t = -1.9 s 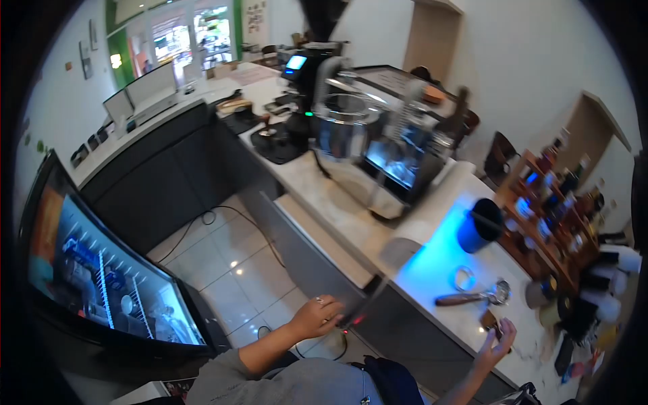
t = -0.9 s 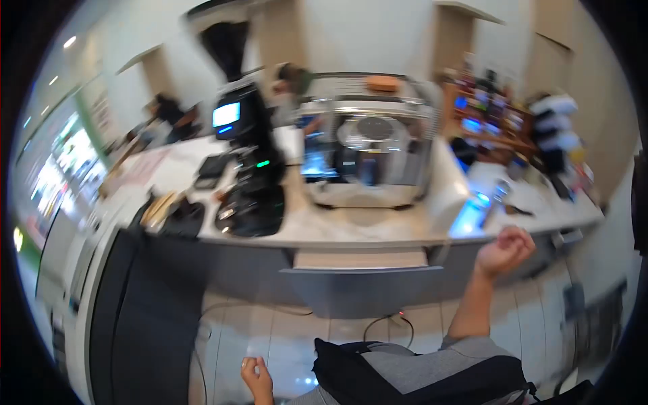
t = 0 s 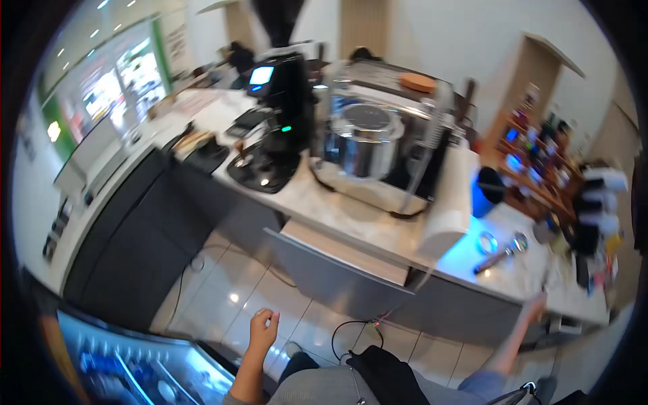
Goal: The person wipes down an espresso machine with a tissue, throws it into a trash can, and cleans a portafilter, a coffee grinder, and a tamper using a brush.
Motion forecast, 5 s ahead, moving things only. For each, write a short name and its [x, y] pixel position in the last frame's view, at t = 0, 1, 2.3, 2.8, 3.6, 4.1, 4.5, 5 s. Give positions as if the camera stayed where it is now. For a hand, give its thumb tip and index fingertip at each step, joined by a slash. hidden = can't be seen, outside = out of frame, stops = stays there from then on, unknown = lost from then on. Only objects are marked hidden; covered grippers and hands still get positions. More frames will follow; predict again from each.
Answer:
small black-handled brush: [545, 282] [245, 129] [242, 141] [255, 140] [256, 140] [255, 143] [251, 143] [224, 118]
left hand: [274, 313]/[271, 321] [189, 202]/[187, 205] [236, 116]/[235, 104] [241, 120]/[240, 106] [246, 120]/[247, 104] [148, 110]/[159, 105] [167, 122]/[173, 123] [207, 118]/[218, 111]
right hand: [539, 295]/[542, 293] [240, 146]/[243, 130] [223, 157]/[244, 150] [234, 157]/[254, 151] [236, 156]/[255, 149] [235, 158]/[255, 154] [232, 159]/[250, 154] [216, 139]/[225, 131]

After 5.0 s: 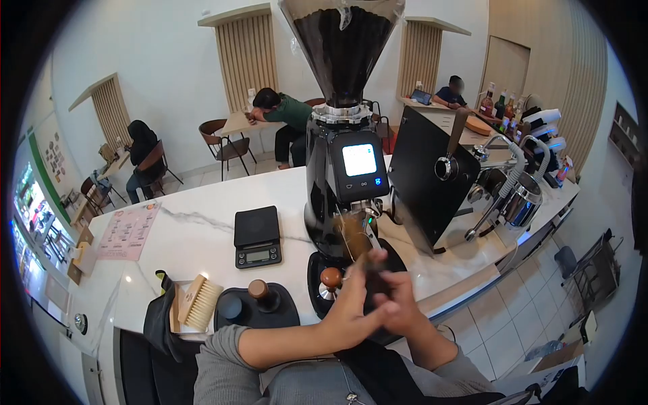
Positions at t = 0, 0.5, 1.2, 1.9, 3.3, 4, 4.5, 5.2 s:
small black-handled brush: [366, 257] [255, 279] [271, 270] [360, 238] [386, 233] [366, 237] [346, 226] [365, 263]
left hand: [374, 277]/[370, 252] [270, 287]/[284, 293] [285, 279]/[295, 282] [336, 344]/[352, 331] [270, 365]/[283, 360] [280, 355]/[292, 350] stops
right hand: [381, 295]/[384, 273] [389, 73]/[372, 84] [414, 83]/[398, 83] [385, 257]/[382, 239] [399, 242]/[401, 225] [379, 252]/[381, 236] [366, 247]/[367, 232] [379, 272]/[377, 259]

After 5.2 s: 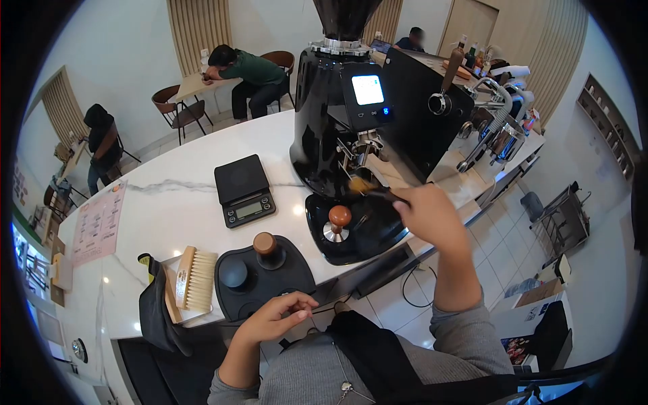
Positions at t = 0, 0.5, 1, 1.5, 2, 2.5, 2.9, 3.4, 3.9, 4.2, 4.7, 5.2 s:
small black-handled brush: [383, 193] [379, 168] [400, 186] [380, 190] [396, 188] [390, 155] [389, 171] [403, 177] [392, 177] [386, 195] [364, 197] [353, 220]
left hand: [308, 315]/[316, 306] [306, 316]/[315, 307] [306, 314]/[316, 307] [309, 312]/[318, 304] [303, 309]/[313, 303] [321, 307]/[327, 301] [347, 293]/[354, 286] [374, 279]/[376, 272] [374, 279]/[378, 271] [366, 287]/[370, 279] [325, 299]/[331, 292] [261, 314]/[269, 308]
right hand: [399, 200]/[395, 188] [394, 186]/[395, 179] [417, 190]/[417, 182] [405, 200]/[403, 189] [411, 194]/[410, 186] [407, 169]/[405, 162] [402, 183]/[399, 170] [413, 188]/[409, 179] [406, 199]/[401, 183] [404, 211]/[396, 195] [382, 218]/[378, 199] [366, 237]/[363, 216]

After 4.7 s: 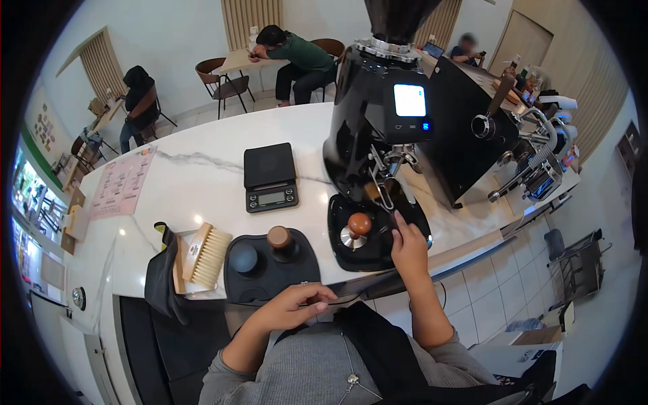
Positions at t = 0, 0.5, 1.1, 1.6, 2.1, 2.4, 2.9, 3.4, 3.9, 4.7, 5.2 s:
small black-handled brush: [388, 210] [372, 230] [347, 222] [325, 195] [321, 141] [322, 160] [320, 118] [317, 80] [356, 101] [333, 208] [455, 253]
left hand: [325, 305]/[332, 299] [260, 306]/[269, 302] [244, 307]/[256, 304] [229, 305]/[242, 303] [233, 302]/[245, 300] [231, 301]/[243, 299] [231, 300]/[240, 297] [234, 300]/[243, 297] [237, 300]/[250, 298] [252, 309]/[263, 306] [341, 276]/[339, 258]
right hand: [401, 234]/[402, 214] [381, 250]/[382, 229] [356, 255]/[365, 225] [331, 221]/[339, 197] [328, 188]/[331, 152] [325, 184]/[334, 163] [324, 153]/[330, 131] [321, 113]/[328, 97] [364, 159]/[364, 119] [349, 237]/[350, 214] [445, 280]/[447, 278]

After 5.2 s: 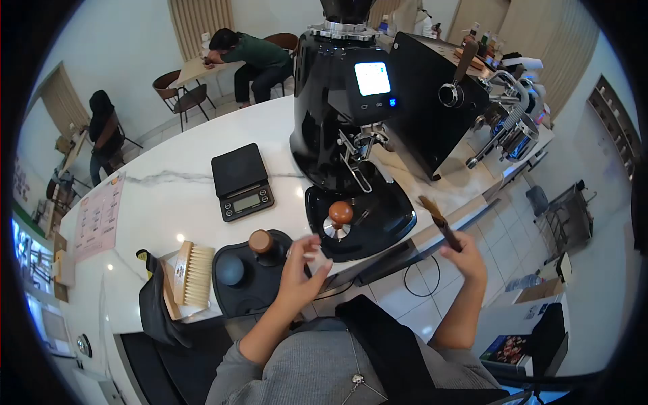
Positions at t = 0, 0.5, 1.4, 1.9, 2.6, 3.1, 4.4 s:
small black-handled brush: [442, 225] [422, 241] [340, 374] [376, 384] [374, 401] [380, 395] [405, 365]
steel tamper with reddish wooden handle: [339, 219] [320, 226] [292, 336] [289, 379] [325, 389] [327, 385] [324, 342]
left hand: [331, 269]/[326, 251] [330, 218]/[311, 209] [263, 317]/[274, 326] [302, 396]/[283, 388] outside [326, 391]/[321, 390] [313, 346]/[316, 347]
right hand: [438, 253]/[440, 251] [439, 249]/[431, 247] [384, 377]/[374, 371] [392, 401]/[393, 390] outside outside/[405, 402] [407, 385]/[414, 378]

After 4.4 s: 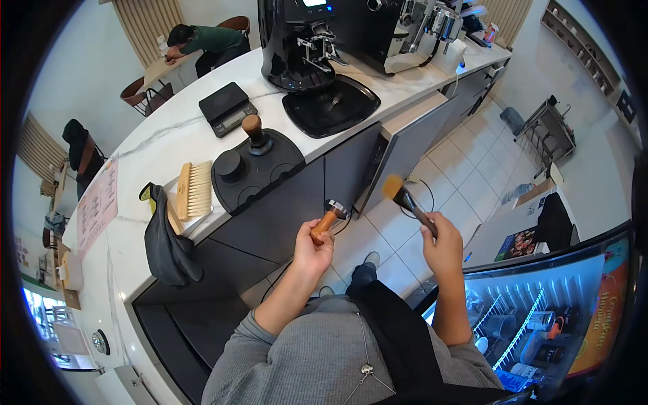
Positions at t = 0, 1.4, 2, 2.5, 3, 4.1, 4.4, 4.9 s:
small black-handled brush: [410, 206] [355, 231] [390, 195] [408, 145] [397, 138] [474, 155] [509, 149] [509, 134]
steel tamper with reddish wooden handle: [328, 220] [329, 219] [338, 193] [383, 151] [383, 133] [487, 95] [495, 67] [455, 49]
left hand: [316, 218]/[321, 220] [319, 224]/[335, 225] [342, 206]/[334, 196] [376, 169]/[383, 163] [377, 149]/[382, 141] [480, 101]/[478, 97] [489, 65]/[489, 63] [462, 55]/[457, 54]
right hand: [422, 229]/[425, 219] [369, 251]/[371, 239] [419, 194]/[414, 185] [423, 144]/[418, 141] [419, 134]/[414, 137] [487, 163]/[485, 165] [517, 156]/[514, 158] [518, 140]/[515, 141]

